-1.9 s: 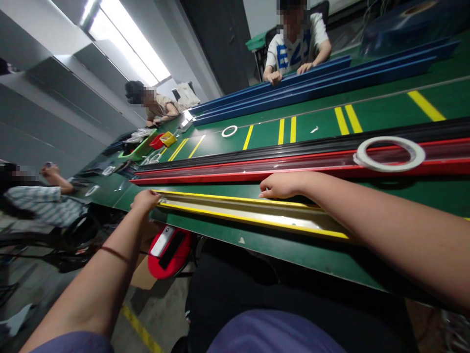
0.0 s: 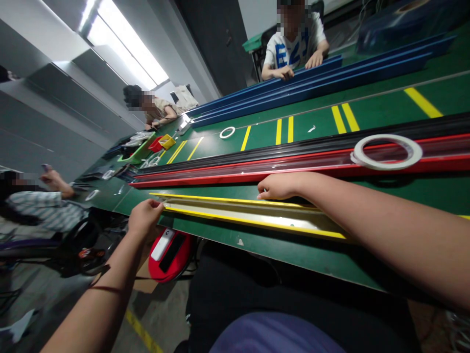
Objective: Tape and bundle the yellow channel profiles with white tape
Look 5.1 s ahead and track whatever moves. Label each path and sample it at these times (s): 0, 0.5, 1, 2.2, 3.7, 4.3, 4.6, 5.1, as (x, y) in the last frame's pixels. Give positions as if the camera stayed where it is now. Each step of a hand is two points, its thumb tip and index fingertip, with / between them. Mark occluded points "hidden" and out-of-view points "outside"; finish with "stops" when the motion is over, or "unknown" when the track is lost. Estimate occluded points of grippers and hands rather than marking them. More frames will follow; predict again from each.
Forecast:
white tape backing strip: (166, 204) (170, 205) (173, 206) (182, 210) hidden (177, 207) (181, 206) (182, 206)
left hand: (164, 204)/(160, 208) (166, 208)/(163, 211) (172, 212)/(170, 215) (183, 217)/(181, 219) unknown

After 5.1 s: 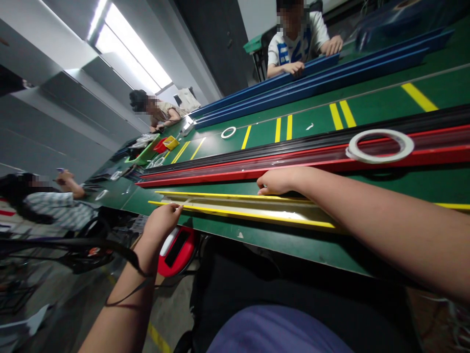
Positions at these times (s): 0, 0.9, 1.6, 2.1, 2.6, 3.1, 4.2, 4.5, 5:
white tape backing strip: (186, 203) (194, 205) (200, 206) (207, 207) (213, 209) (220, 212) (210, 219) (213, 222) (214, 227)
left hand: (183, 207)/(181, 211) (194, 208)/(192, 216) (204, 213)/(204, 221) (214, 216)/(213, 226) (221, 218)/(219, 229) (230, 224)/(228, 233) (208, 235)/(204, 241) (205, 248)/(206, 248) unknown

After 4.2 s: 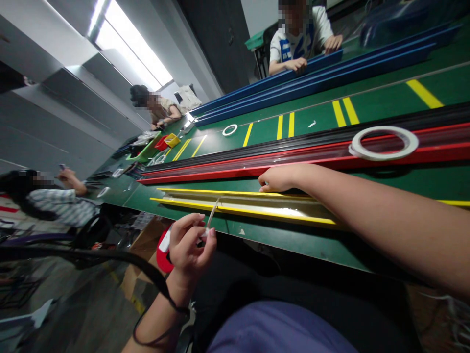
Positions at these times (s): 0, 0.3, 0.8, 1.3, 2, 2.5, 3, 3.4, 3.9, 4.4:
white tape backing strip: (212, 215) (215, 218) (216, 223) (216, 228) (222, 213) (235, 217) (242, 220) (247, 226) (257, 230) (269, 241)
left hand: (210, 231)/(207, 236) (207, 243)/(209, 244) unknown

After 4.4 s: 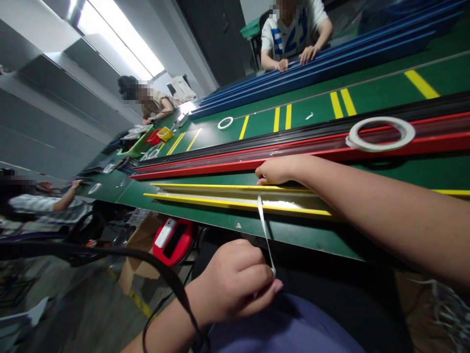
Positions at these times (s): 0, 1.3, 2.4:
white tape backing strip: (266, 233) (248, 211) (301, 242)
left hand: (275, 281)/(271, 289) (248, 229)/(236, 233) (301, 292)/(279, 287)

